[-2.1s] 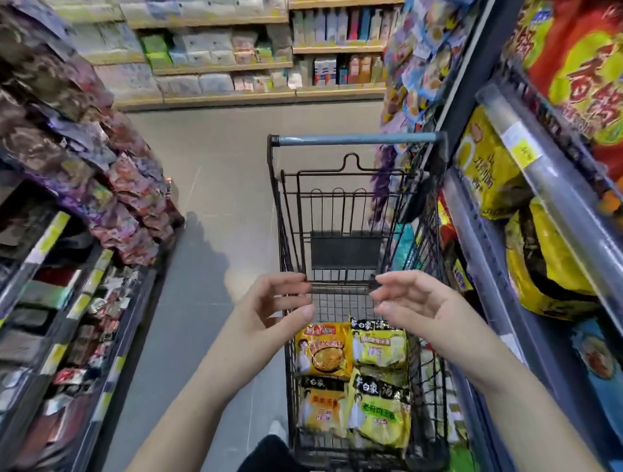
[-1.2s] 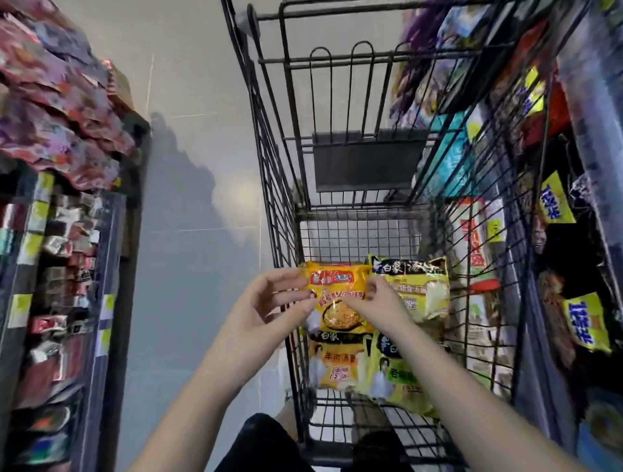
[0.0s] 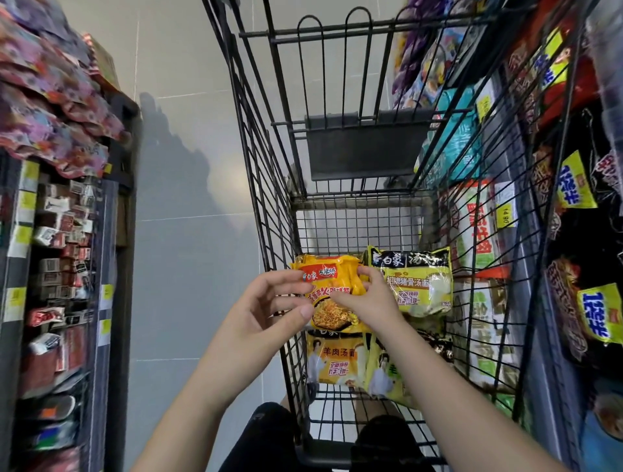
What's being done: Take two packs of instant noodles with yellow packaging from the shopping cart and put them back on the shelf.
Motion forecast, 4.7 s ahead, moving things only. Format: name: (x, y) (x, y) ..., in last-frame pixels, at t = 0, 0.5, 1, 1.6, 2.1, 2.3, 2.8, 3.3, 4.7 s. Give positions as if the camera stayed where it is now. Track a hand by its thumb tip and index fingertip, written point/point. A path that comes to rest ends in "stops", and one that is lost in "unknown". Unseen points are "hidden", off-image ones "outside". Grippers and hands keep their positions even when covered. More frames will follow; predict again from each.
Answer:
yellow instant noodle pack: (329, 294) (352, 295) (430, 295) (467, 319) (482, 320) (479, 316) (484, 291) (595, 257) hidden
yellow instant noodle pack: hidden hidden (341, 287) (336, 287) (340, 290) (340, 290) (342, 291) (339, 235) hidden
left hand: (306, 311)/(303, 279) (315, 307)/(310, 284) (333, 305)/(331, 288) (334, 293)/(306, 276) (338, 289)/(318, 282) (341, 290)/(322, 286) (333, 290)/(321, 288) (319, 233)/(313, 228) unknown
right hand: (330, 292)/(354, 267) (357, 293)/(366, 276) (452, 302)/(444, 272) (504, 329)/(491, 287) (515, 330)/(502, 288) (512, 326)/(502, 286) (537, 306)/(501, 261) outside/(603, 212) unknown

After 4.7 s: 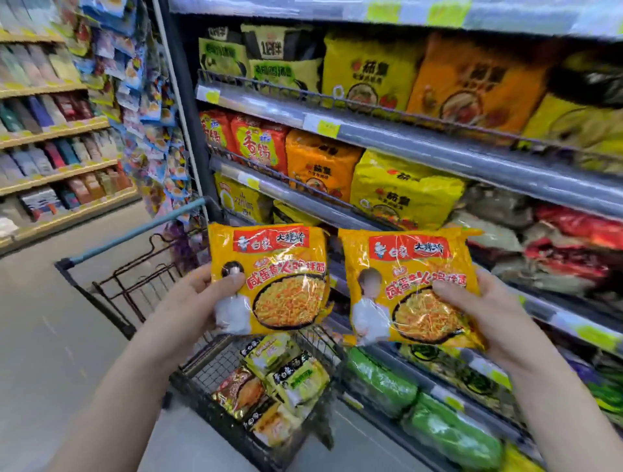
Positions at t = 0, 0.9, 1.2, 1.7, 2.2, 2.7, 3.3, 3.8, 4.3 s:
yellow instant noodle pack: (411, 287) hidden hidden hidden hidden hidden hidden hidden outside
yellow instant noodle pack: (270, 277) outside outside outside hidden hidden hidden hidden hidden

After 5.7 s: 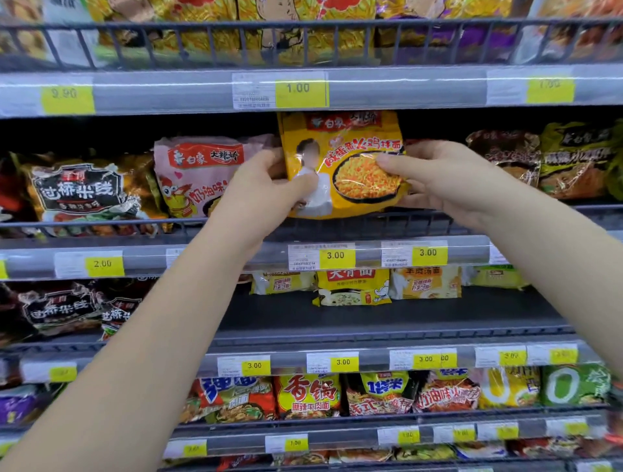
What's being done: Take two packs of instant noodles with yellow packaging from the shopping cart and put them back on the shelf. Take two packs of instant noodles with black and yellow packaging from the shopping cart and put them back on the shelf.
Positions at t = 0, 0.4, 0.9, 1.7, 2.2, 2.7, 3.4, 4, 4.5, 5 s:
yellow instant noodle pack: (343, 163) (337, 164) (336, 171) (338, 175) (335, 172) (336, 176) (336, 180) (336, 175) (338, 174) (332, 162)
left hand: (318, 175)/(309, 161) (301, 176)/(288, 170) (308, 173)/(289, 165) (294, 174)/(286, 148) (297, 185)/(285, 170) (303, 182)/(280, 160) (291, 168)/(280, 169) (303, 183)/(283, 169) (307, 185)/(282, 167) (260, 182)/(235, 145)
right hand: (377, 159)/(383, 160) (359, 174)/(379, 159) (358, 179)/(381, 163) (366, 166)/(382, 166) (365, 170)/(379, 164) (383, 168)/(396, 161) (372, 164)/(380, 163) (377, 155)/(380, 166) (379, 165)/(394, 155) (305, 168)/(309, 157)

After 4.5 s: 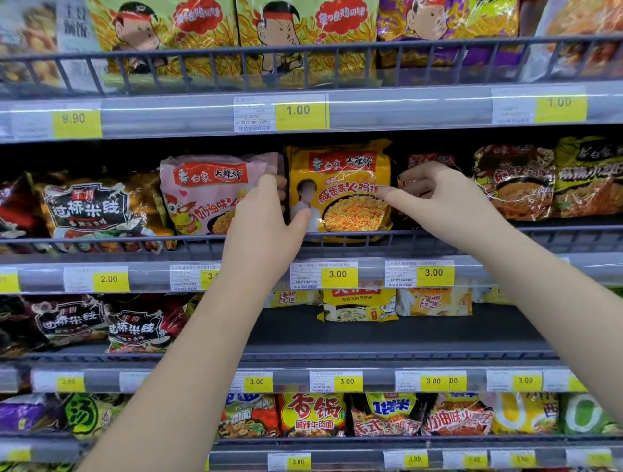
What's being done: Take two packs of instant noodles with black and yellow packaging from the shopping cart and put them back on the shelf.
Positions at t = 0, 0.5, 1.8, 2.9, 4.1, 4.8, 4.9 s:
left hand: (309, 203)/(285, 185) (258, 205)/(235, 168) unknown
right hand: (382, 183)/(399, 173) (303, 191)/(308, 180) unknown

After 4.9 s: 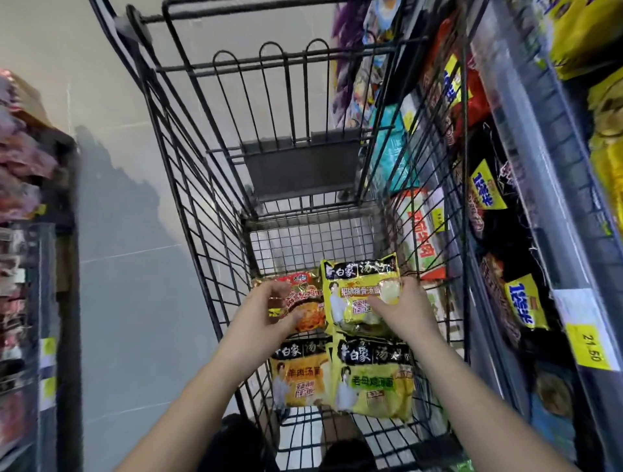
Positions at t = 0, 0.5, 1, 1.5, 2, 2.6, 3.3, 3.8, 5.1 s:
black and yellow instant noodle pack: (361, 292) (360, 293) (356, 294) (364, 300) (395, 334) (418, 350) (444, 325) (477, 309) hidden
black and yellow instant noodle pack: hidden hidden hidden (367, 268) (367, 268) (355, 285) (358, 291) (348, 257) hidden
left hand: (305, 310)/(291, 288) (301, 311)/(291, 292) (302, 311)/(289, 293) (310, 305)/(297, 292) (338, 295)/(322, 287) (345, 304)/(325, 301) (362, 297)/(334, 295) (317, 266)/(312, 263) unknown
right hand: (367, 295)/(399, 281) (363, 298)/(399, 287) (354, 303)/(399, 288) (355, 308)/(389, 299) (407, 348)/(414, 343) (446, 367)/(442, 347) (467, 347)/(463, 327) (529, 357)/(501, 319) unknown

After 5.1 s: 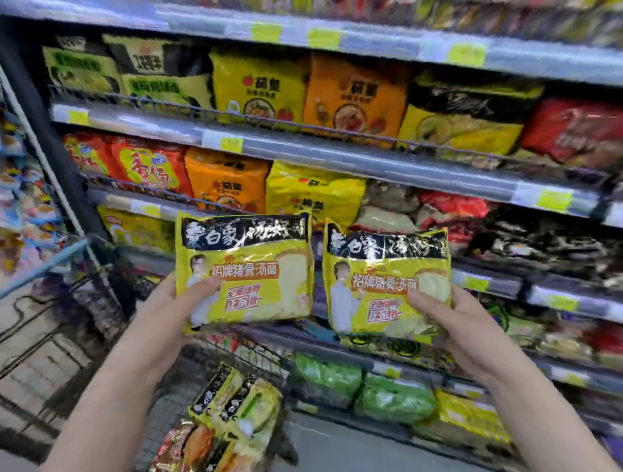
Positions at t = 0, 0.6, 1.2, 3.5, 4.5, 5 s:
black and yellow instant noodle pack: (386, 280) outside outside hidden outside hidden
black and yellow instant noodle pack: (244, 270) outside outside hidden outside outside
left hand: (226, 271)/(220, 259) outside/(595, 329) outside unknown
right hand: (408, 295)/(401, 283) outside outside unknown

